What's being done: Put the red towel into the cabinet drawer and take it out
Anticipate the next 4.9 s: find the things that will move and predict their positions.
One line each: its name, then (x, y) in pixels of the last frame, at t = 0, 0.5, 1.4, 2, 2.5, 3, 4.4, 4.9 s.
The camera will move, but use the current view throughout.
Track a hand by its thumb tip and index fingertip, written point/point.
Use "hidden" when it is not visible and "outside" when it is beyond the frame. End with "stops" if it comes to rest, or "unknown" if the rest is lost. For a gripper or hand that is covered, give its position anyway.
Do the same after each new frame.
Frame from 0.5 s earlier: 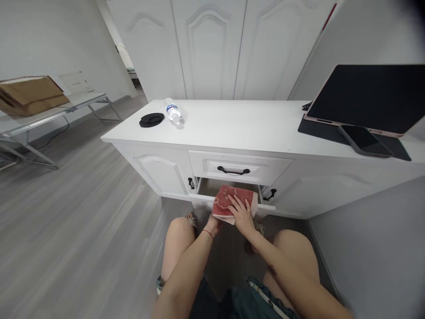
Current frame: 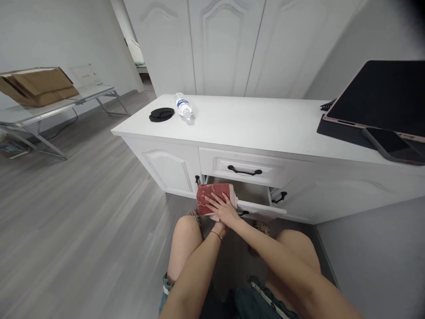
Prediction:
red patterned towel: (216, 198) (233, 203) (262, 219) (240, 217) hidden hidden (257, 230) (249, 224)
white drawer with black handle: (239, 207) (239, 208) (240, 209) (238, 208) (238, 208) (238, 208) (239, 192) (238, 186)
right hand: (215, 210)/(205, 205) (233, 219)/(222, 212) (259, 224)/(258, 216) (234, 212)/(236, 214) unknown

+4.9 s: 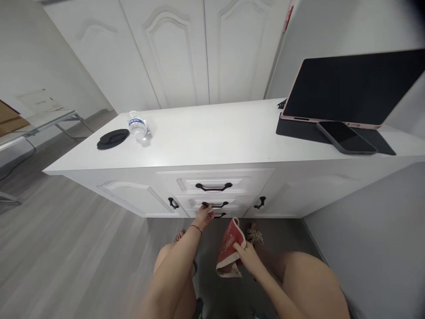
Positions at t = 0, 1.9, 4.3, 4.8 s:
red patterned towel: (231, 248) hidden (194, 281) hidden

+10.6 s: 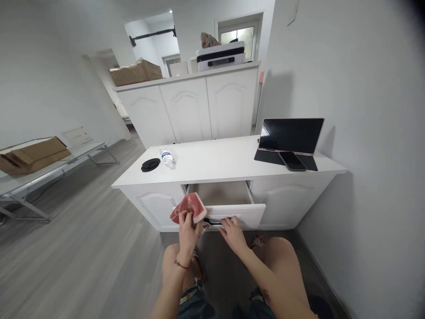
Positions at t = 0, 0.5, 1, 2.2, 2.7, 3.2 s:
red patterned towel: (189, 209) (222, 210) (248, 214) (198, 223) (244, 228) hidden
left hand: (194, 220)/(191, 212) (227, 220)/(232, 215) (258, 223)/(266, 219) (204, 223)/(188, 216) (237, 220)/(237, 219) unknown

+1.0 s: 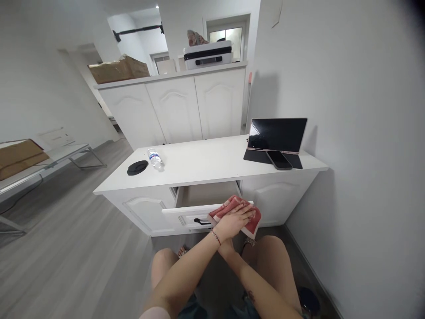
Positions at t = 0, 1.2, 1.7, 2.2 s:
red patterned towel: (237, 215) (188, 228) (234, 230) hidden
left hand: (247, 224)/(254, 220) (194, 227)/(177, 221) (227, 221)/(227, 221) unknown
right hand: (212, 217)/(209, 210) (244, 205)/(240, 199) stops

